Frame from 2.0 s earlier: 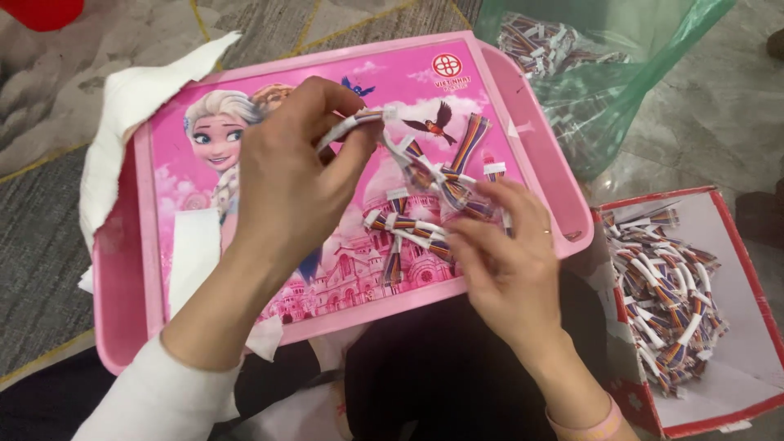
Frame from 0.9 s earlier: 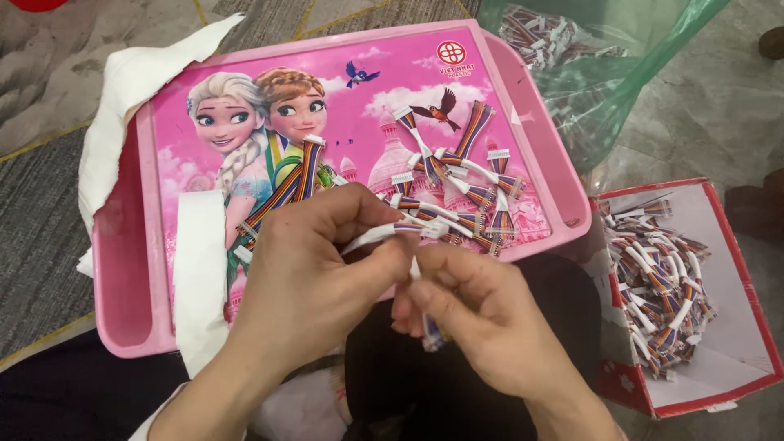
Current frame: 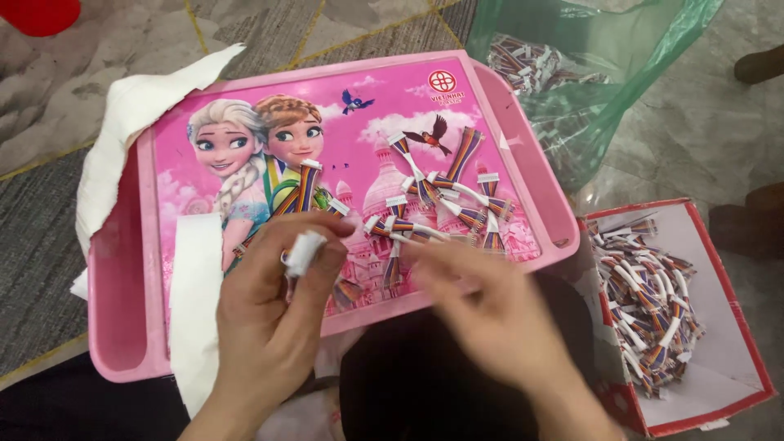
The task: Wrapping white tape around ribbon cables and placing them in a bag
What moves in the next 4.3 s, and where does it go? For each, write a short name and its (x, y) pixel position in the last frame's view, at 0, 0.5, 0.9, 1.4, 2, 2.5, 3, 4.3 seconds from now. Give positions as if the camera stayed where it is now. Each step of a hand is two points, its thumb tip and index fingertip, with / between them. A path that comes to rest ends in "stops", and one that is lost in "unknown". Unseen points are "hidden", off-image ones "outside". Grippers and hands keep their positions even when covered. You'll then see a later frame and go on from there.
bunch of taped ribbon cables: (301, 257) (305, 220) (348, 260) (341, 266) (313, 248) (332, 240) (323, 234) (333, 261)
left hand: (336, 252)/(343, 242) (351, 215)/(357, 192) (358, 277)/(374, 220) (387, 251)/(397, 249) (362, 238)/(364, 232) (381, 232)/(382, 237) (357, 228)/(367, 233) (362, 244)/(356, 215)
right hand: (421, 285)/(406, 251) (412, 213)/(423, 210) (436, 243)/(441, 224) (423, 266)/(404, 277) (453, 229)/(448, 218) (424, 241)/(408, 235) (394, 258)/(382, 251) (449, 204)/(469, 183)

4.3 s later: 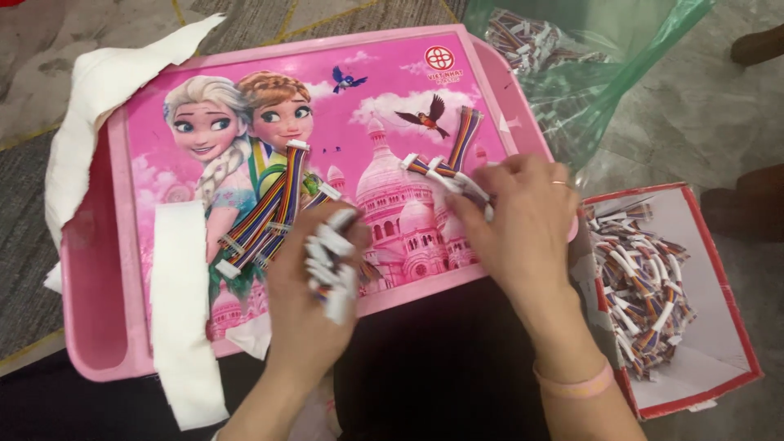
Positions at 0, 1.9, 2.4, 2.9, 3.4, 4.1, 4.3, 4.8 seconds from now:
bunch of taped ribbon cables: (331, 263) (454, 345) hidden hidden hidden hidden hidden hidden
rainbow ribbon cable: (463, 137) (463, 137) (463, 137) (474, 165) (486, 195) (411, 383) (383, 365) (358, 367)
left hand: (362, 244)/(356, 213) (450, 348)/(445, 305) (470, 379)/(452, 292) (423, 417)/(429, 385) (391, 385)/(400, 373) (387, 372)/(396, 329) (348, 352)/(360, 322) (347, 345)/(361, 310)
right hand: (454, 199)/(474, 177) (467, 363)/(475, 287) (678, 298)/(742, 293) (464, 167)/(456, 160) (541, 235)/(484, 181) (410, 351)/(413, 314) (392, 372)/(369, 355) (353, 403)/(331, 420)

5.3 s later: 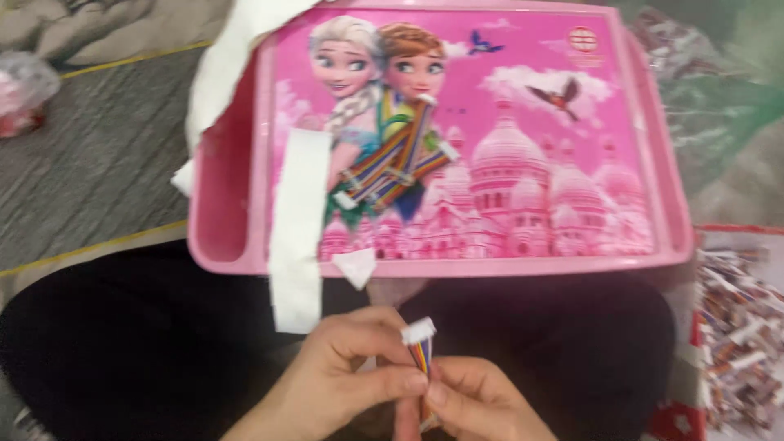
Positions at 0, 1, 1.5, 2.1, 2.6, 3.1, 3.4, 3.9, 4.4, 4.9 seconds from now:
rainbow ribbon cable: (424, 371) (326, 293) (336, 290) (340, 289) (384, 333) (408, 316) (391, 317) (387, 320) (367, 359) (418, 362)
piece of white tape: hidden hidden hidden (328, 400) (339, 368) (378, 350) (379, 329) (372, 324) (387, 335) (411, 367)
left hand: (418, 385)/(417, 378) (273, 299)/(272, 286) (284, 299)/(277, 287) (311, 411)/(302, 424) (326, 374)/(312, 328) (361, 362)/(361, 355) (388, 337)/(377, 344) (383, 333)/(367, 342) (355, 416)/(392, 374) (391, 377)/(403, 361)
right hand: (431, 390)/(412, 403) (326, 304)/(312, 299) (336, 297)/(323, 291) (338, 301)/(322, 293) (387, 338)/(356, 343) (414, 328)/(398, 314) (398, 342)/(384, 318) (398, 352)/(394, 342) (396, 386)/(402, 372) (421, 376)/(423, 316)

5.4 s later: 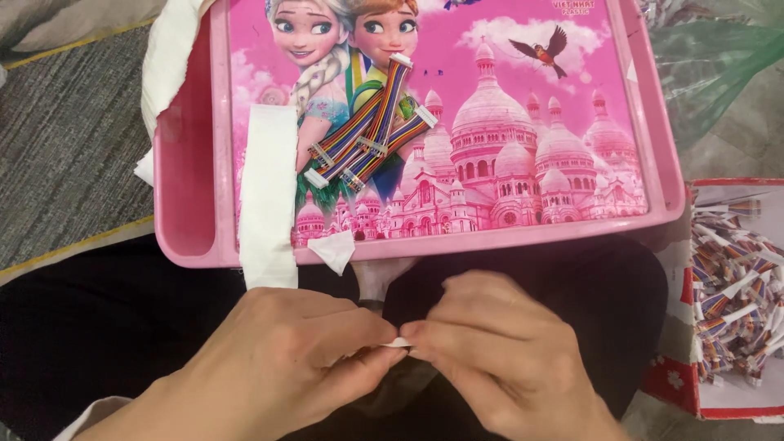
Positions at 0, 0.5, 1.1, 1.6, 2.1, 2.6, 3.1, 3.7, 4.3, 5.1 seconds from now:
rainbow ribbon cable: (399, 343) (410, 330) (512, 162) (488, 179) stops
rainbow ribbon cable: (387, 104) (387, 104) (397, 116) (426, 205) (344, 387) (300, 302) (306, 287) (309, 282) (361, 336) (368, 306)
piece of white tape: (397, 343) (410, 330) (512, 162) (488, 179) stops
piece of white tape: hidden hidden hidden hidden hidden hidden hidden (290, 333) (310, 356) (359, 320)
left hand: (385, 355)/(381, 346) (403, 352)/(398, 320) (408, 95)/(389, 66) (438, 151)/(448, 117) (336, 415)/(337, 400) (239, 300)/(235, 283) (250, 301)/(245, 287) (297, 381)/(292, 379) (310, 373)/(277, 274) (369, 328)/(353, 333)
right hand: (420, 354)/(412, 337) (431, 343)/(419, 324) (523, 181)/(528, 159) (442, 216)/(408, 200) (353, 416)/(340, 424) (306, 313)/(288, 320) (317, 295)/(300, 298) (315, 291)/(301, 306) (370, 345)/(346, 368) (383, 351)/(360, 317)

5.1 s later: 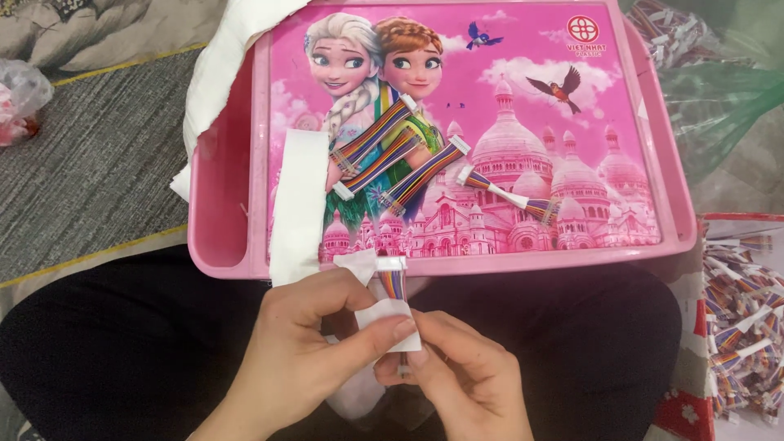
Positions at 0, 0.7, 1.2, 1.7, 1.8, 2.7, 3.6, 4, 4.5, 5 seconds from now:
rainbow ribbon cable: (398, 312) (393, 344) (429, 360) (418, 344) (420, 342) (528, 181) (515, 173) stops
rainbow ribbon cable: (379, 165) (379, 165) (379, 165) (379, 165) (379, 165) (384, 165) (372, 364) (385, 323) (334, 297) (340, 300)
piece of white tape: (390, 326) (403, 321) (426, 361) (415, 344) (419, 342) (528, 181) (515, 173) stops
left hand: (400, 333)/(385, 337) (373, 343)/(394, 354) (425, 382)/(428, 366) (410, 351)/(418, 330) (407, 346)/(418, 331) (343, 185)/(335, 176) (365, 373)/(369, 372) (277, 294)/(273, 282) (280, 283)/(273, 274) (284, 287)/(278, 274)
right hand: (411, 357)/(388, 324) (422, 370)/(427, 354) (445, 371)/(440, 359) (447, 354)/(441, 344) (433, 359)/(436, 332) (523, 198)/(535, 156) (377, 383)/(355, 393) (387, 333)/(373, 340) (335, 304)/(321, 314) (340, 307)/(324, 317)

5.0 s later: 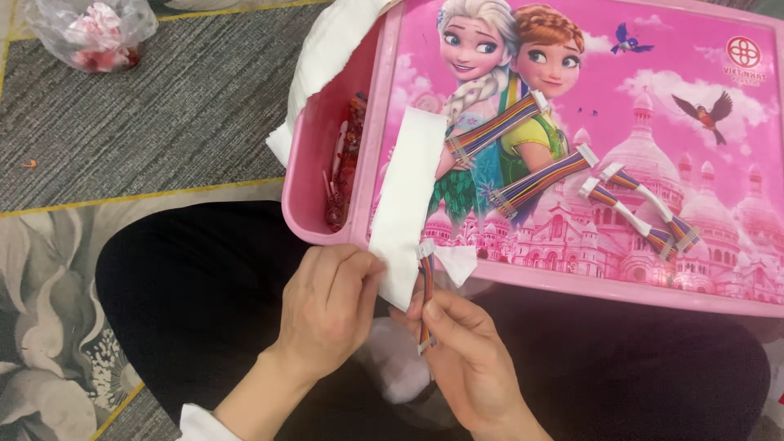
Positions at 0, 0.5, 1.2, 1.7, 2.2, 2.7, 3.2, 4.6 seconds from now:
rainbow ribbon cable: (426, 298) (435, 295) (440, 293) (455, 287) (490, 314) (507, 327) (521, 341) (548, 348)
piece of white tape: hidden hidden hidden hidden (419, 368) (445, 345) (483, 208) (508, 349)
left hand: (374, 273)/(375, 260) (378, 265)/(377, 252) (383, 265)/(383, 253) (388, 277)/(389, 264) (416, 417)/(392, 395) (438, 364)/(443, 361) (492, 319)/(485, 231) (538, 357)/(510, 366)
right hand: (432, 307)/(413, 314) (439, 308)/(422, 306) (446, 307)/(425, 301) (457, 299)/(433, 299) (491, 330)/(466, 333) (499, 347)/(473, 325) (493, 364)/(470, 366) (529, 385)/(509, 345)

